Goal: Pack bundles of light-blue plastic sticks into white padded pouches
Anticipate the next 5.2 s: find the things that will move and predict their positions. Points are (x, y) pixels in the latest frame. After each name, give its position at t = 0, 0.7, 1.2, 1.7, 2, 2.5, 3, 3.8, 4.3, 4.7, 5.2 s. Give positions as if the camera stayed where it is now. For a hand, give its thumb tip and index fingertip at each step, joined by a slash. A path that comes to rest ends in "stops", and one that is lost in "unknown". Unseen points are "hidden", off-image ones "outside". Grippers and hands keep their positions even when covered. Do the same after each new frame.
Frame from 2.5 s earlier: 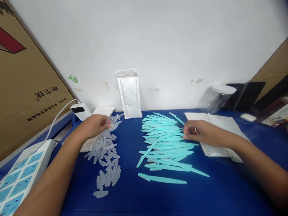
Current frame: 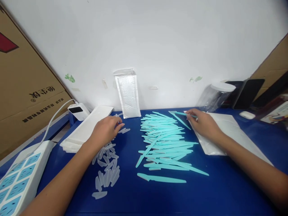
light-blue plastic stick: hidden hidden (171, 121) (175, 110) (169, 119) (164, 124) (162, 126) (181, 111) (180, 120) hidden hidden
clear plastic cap: (126, 130) (128, 130) (134, 127) (137, 125) (140, 124) (143, 129) (144, 130) (169, 111) hidden hidden hidden
clear plastic cap: hidden hidden hidden hidden hidden hidden hidden hidden hidden (119, 128) (134, 129)
left hand: (125, 124)/(122, 126) (131, 130)/(126, 132) (135, 127)/(133, 129) (136, 125)/(137, 125) (138, 125)/(138, 124) (141, 129)/(141, 128) (142, 131)/(142, 130) (125, 126)/(124, 125) (124, 134)/(121, 134) (124, 134)/(120, 136) (137, 126)/(135, 126)
right hand: (187, 115)/(185, 114) (175, 126)/(176, 127) (178, 124)/(179, 127) (191, 108)/(192, 112) (184, 113)/(186, 120) (181, 117)/(182, 122) (178, 119)/(180, 125) (193, 108)/(195, 111) (192, 127)/(195, 129) (182, 133)/(181, 130) (180, 128)/(180, 130)

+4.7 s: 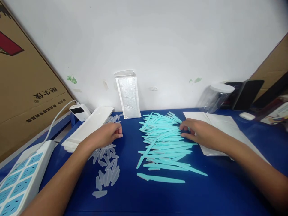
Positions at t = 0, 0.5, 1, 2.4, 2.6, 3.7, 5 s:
light-blue plastic stick: hidden (171, 125) (168, 120) (169, 119) (169, 118) (161, 129) (170, 114)
clear plastic cap: (120, 129) (134, 130) (138, 126) (137, 123) (138, 124) (142, 129) (109, 125)
left hand: (124, 135)/(120, 137) (137, 127)/(135, 127) (138, 125)/(135, 126) (135, 120)/(135, 123) (136, 122)/(136, 124) (143, 128)/(141, 131) (113, 126)/(111, 126)
right hand: (181, 134)/(181, 131) (179, 130)/(180, 131) (176, 129)/(179, 132) (177, 128)/(179, 129) (177, 127)/(179, 129) (173, 132)/(175, 135) (178, 122)/(180, 126)

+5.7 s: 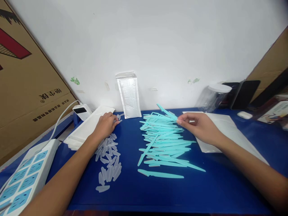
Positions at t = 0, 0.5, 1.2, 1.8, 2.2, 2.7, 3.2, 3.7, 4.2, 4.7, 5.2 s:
light-blue plastic stick: (168, 113) (167, 116) (164, 124) (160, 128) (160, 128) (160, 129) (160, 135) (176, 107) (178, 119) hidden hidden
clear plastic cap: (119, 121) (124, 123) (139, 121) (142, 124) (142, 124) (142, 124) (146, 131) (168, 100) (169, 113) hidden hidden
left hand: (120, 121)/(118, 122) (124, 122)/(122, 124) (137, 122)/(135, 122) (140, 125)/(139, 122) (140, 125)/(139, 122) (139, 125)/(139, 123) (146, 132)/(146, 130) (138, 122)/(140, 120) (137, 123)/(138, 123) (132, 119)/(133, 119) (130, 113)/(127, 110)
right hand: (176, 121)/(178, 124) (174, 124)/(177, 126) (173, 130)/(176, 133) (173, 136)/(176, 139) (173, 136)/(177, 139) (173, 137)/(177, 140) (171, 140)/(174, 144) (184, 115)/(187, 120) (186, 123)/(189, 125) (183, 122)/(186, 122) (184, 124)/(185, 119)

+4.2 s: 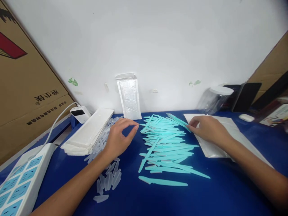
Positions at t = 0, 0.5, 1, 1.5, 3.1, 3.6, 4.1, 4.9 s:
white padded pouch: (129, 97) (129, 97) (129, 97) (129, 96) (130, 122) (145, 131) (146, 121) (155, 133)
bundle of light-blue sticks: hidden (179, 120) (182, 117) (184, 115) (182, 117) (186, 109) (186, 117) (186, 132)
left hand: (137, 127)/(139, 127) (132, 121)/(133, 121) (129, 115)/(127, 112) (138, 112)/(119, 109) (134, 130)/(125, 114) (141, 133)/(139, 114) (141, 128)/(135, 111) (148, 139)/(149, 127)
right hand: (187, 126)/(191, 128) (184, 124)/(187, 124) (185, 126)/(186, 121) (185, 125)/(186, 120) (185, 126)/(187, 121) (192, 118)/(198, 128) unknown

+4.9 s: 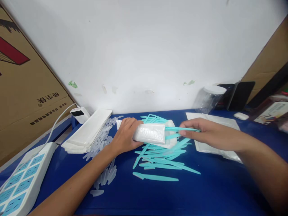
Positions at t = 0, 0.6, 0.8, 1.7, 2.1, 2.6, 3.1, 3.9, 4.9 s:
white padded pouch: (148, 132) (145, 127) (143, 125) (143, 128) (144, 127) (144, 127) (147, 129) (136, 119) (142, 124)
bundle of light-blue sticks: (176, 130) (172, 124) (170, 123) (169, 125) (169, 127) (169, 126) (171, 128) (159, 113) (170, 125)
capped light-blue stick: (173, 136) (163, 137) (162, 137) (162, 147) (164, 155) (173, 160) (176, 166) (181, 113) (177, 113)
left hand: (143, 139)/(143, 127) (139, 136)/(139, 123) (138, 134)/(137, 122) (140, 135)/(139, 125) (140, 135)/(139, 125) (140, 136)/(139, 125) (141, 137)/(140, 125) (135, 129)/(130, 119) (137, 135)/(134, 121)
right hand: (179, 135)/(179, 137) (170, 126)/(171, 122) (172, 123)/(171, 116) (160, 131)/(167, 117) (164, 132)/(164, 117) (167, 132)/(164, 120) (170, 138)/(166, 114) (193, 110)/(193, 103) (188, 112)/(189, 110)

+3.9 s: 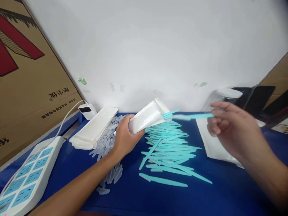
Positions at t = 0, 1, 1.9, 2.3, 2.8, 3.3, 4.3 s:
white padded pouch: (144, 119) (150, 125) (145, 117) (159, 141) (184, 155) (168, 126) (163, 154)
bundle of light-blue sticks: (168, 115) (180, 128) hidden hidden hidden hidden hidden
left hand: (142, 129)/(138, 119) (145, 136)/(142, 121) (150, 139)/(135, 118) (153, 152)/(139, 134) (164, 170)/(155, 136) (157, 149)/(155, 142) (169, 163)/(171, 152)
right hand: (209, 114)/(209, 106) (203, 115)/(204, 113) (185, 133)/(178, 129) (179, 149)/(177, 150) (168, 174)/(162, 155) (173, 139)/(170, 148) (171, 143)/(167, 143)

